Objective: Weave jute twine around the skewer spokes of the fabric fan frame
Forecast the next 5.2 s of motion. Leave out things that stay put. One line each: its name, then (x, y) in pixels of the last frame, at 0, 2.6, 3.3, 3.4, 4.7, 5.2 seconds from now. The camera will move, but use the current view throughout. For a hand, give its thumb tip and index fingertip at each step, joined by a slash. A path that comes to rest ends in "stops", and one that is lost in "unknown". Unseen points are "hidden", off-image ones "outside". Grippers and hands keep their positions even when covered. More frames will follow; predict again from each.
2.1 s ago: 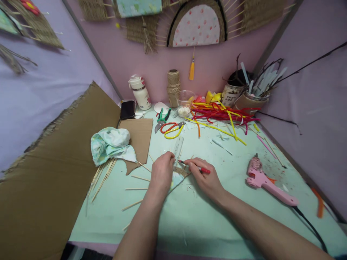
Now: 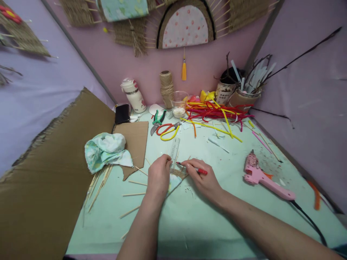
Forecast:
semicircular fabric fan frame with skewer spokes: (174, 180) (174, 180) (164, 188) (166, 186) (174, 180) (174, 180)
clear plastic ruler: (175, 153) (162, 150) (168, 149) (173, 146) (176, 146) (176, 147)
red marker pen: (193, 168) hidden (186, 172) (187, 168) (196, 158) (196, 159)
left hand: (170, 161)/(172, 161) (156, 159)/(156, 156) (166, 151)/(168, 148) (171, 152)/(173, 148) (175, 151)/(175, 148) (175, 153)/(176, 152)

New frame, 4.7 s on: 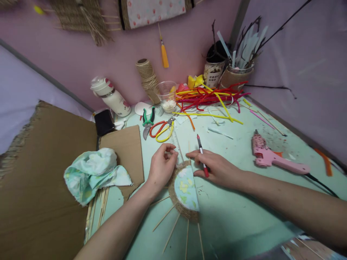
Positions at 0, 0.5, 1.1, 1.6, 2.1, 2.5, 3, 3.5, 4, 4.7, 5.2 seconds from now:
left hand: (177, 153)/(176, 149) (177, 156)/(177, 154) stops
right hand: (194, 173)/(186, 157) (195, 174)/(188, 161) (195, 174)/(188, 162) (196, 172)/(190, 161) (202, 161)/(193, 155) (202, 155)/(194, 156) stops

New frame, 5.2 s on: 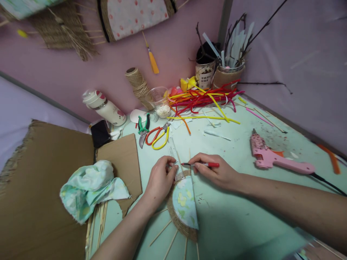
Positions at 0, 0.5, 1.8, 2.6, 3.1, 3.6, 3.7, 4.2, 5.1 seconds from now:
clear plastic ruler: (175, 158) (175, 158) (176, 159) (175, 159) (175, 158) (175, 158) (175, 158) (175, 158) (157, 159)
red marker pen: (201, 164) (201, 163) (199, 159) (199, 159) (199, 160) (198, 160) (199, 159) (203, 159) (197, 210)
left hand: (176, 165)/(176, 163) (176, 165)/(176, 163) (176, 165)/(175, 162) (175, 166)/(176, 163) (175, 166)/(176, 162) (175, 166)/(176, 162) (175, 166)/(176, 162) (176, 165)/(176, 162) (161, 155)/(159, 152)
right hand: (196, 164)/(190, 166) (196, 163)/(191, 165) (190, 161)/(190, 163) (190, 162)/(190, 164) (190, 162)/(190, 164) (190, 162)/(191, 164) (190, 161)/(191, 164) (194, 159)/(192, 161) (198, 251)/(179, 210)

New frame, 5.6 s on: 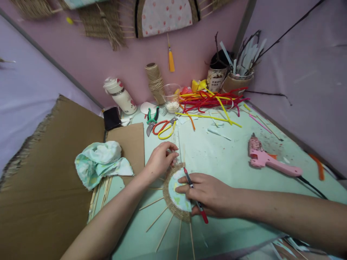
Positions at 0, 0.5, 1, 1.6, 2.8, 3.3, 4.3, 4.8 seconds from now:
semicircular fabric fan frame with skewer spokes: (177, 191) (184, 179) (183, 183) (183, 182) (190, 185) stops
red marker pen: (195, 195) (200, 182) (198, 186) (196, 187) (202, 156) stops
left hand: (178, 153)/(177, 151) (178, 150)/(176, 148) (179, 152)/(178, 149) (179, 153)/(178, 150) (181, 154)/(178, 151) (181, 157)/(180, 154) (180, 157)/(180, 157) (180, 157)/(180, 157)
right hand: (190, 216)/(182, 198) (204, 194)/(194, 194) (205, 197)/(199, 200) (203, 198)/(197, 199) (195, 158)/(189, 154) (196, 158)/(191, 155) (196, 155)/(190, 156) (196, 156)/(190, 156)

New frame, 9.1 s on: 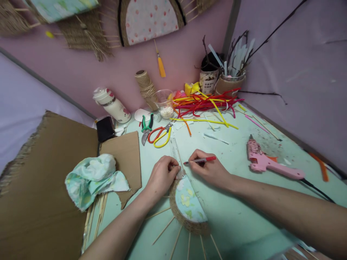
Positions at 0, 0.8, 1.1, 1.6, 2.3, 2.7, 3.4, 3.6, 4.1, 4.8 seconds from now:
semicircular fabric fan frame with skewer spokes: (188, 203) (188, 203) (188, 203) (180, 208) (182, 204) (191, 166) (147, 163) (144, 157) (149, 156) (155, 161)
clear plastic ruler: (176, 157) (211, 160) (200, 148) (191, 162) stops
red marker pen: (200, 160) (220, 143) (218, 140) (200, 178) (222, 180) (240, 171) (195, 175) (196, 154) (195, 143) (194, 131)
left hand: (178, 166)/(178, 167) (176, 162)/(172, 155) (153, 153)/(152, 149) (158, 190)/(164, 169) (156, 166)/(156, 144) (143, 155)/(142, 141) (156, 154)/(161, 149) (151, 151)/(154, 147) (154, 151)/(155, 146) (159, 154)/(164, 150)
right hand: (191, 162)/(192, 165) (205, 144)/(207, 142) (206, 144)/(209, 139) (187, 181)/(194, 175) (201, 178)/(214, 171) (216, 158)/(232, 156) (182, 159)/(189, 156) (194, 153)/(189, 148) (199, 129)/(188, 117) (216, 132)/(216, 127)

